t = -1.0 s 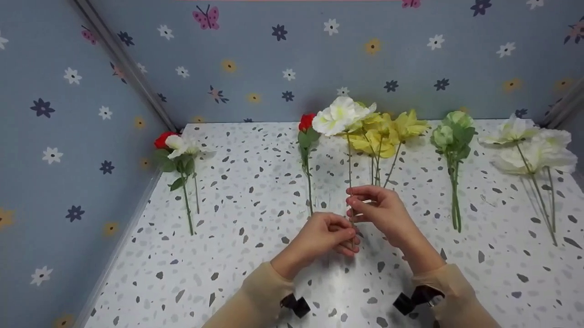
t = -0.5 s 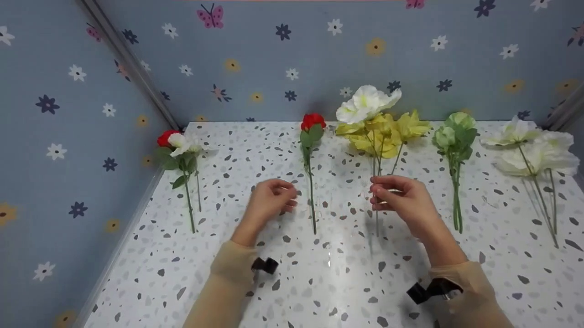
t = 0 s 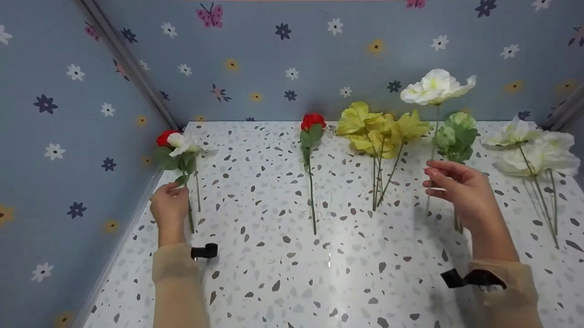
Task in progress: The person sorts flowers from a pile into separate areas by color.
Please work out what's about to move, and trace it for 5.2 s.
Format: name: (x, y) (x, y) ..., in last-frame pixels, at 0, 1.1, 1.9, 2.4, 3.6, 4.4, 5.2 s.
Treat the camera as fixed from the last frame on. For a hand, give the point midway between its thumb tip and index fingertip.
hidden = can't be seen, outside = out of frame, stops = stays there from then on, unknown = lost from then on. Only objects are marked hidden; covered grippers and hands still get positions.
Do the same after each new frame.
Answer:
white flower with long stem: (435, 128) (532, 145) (522, 150) stops
red rose with leaves: (183, 169) (178, 156) (210, 127) (266, 120) (370, 155) (321, 159) (304, 166)
left hand: (177, 182) (185, 176) (217, 160) (274, 165) (352, 222) (239, 175) (199, 192)
right hand: (420, 164) (527, 170) (531, 176) (439, 165) (354, 179) (317, 179) (300, 188)

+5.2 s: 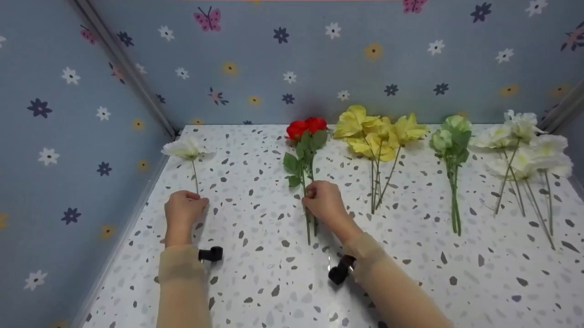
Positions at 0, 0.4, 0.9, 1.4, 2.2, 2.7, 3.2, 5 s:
white flower with long stem: (193, 163) (193, 163) (193, 163) (196, 163) (271, 129) (341, 153) (350, 153) (534, 156)
left hand: (196, 196) (190, 201) (189, 204) (195, 198) (282, 177) (334, 207) (342, 217) (284, 190)
right hand: (299, 192) (299, 188) (320, 182) (348, 180) (354, 180) (340, 183) (339, 187) (528, 182)

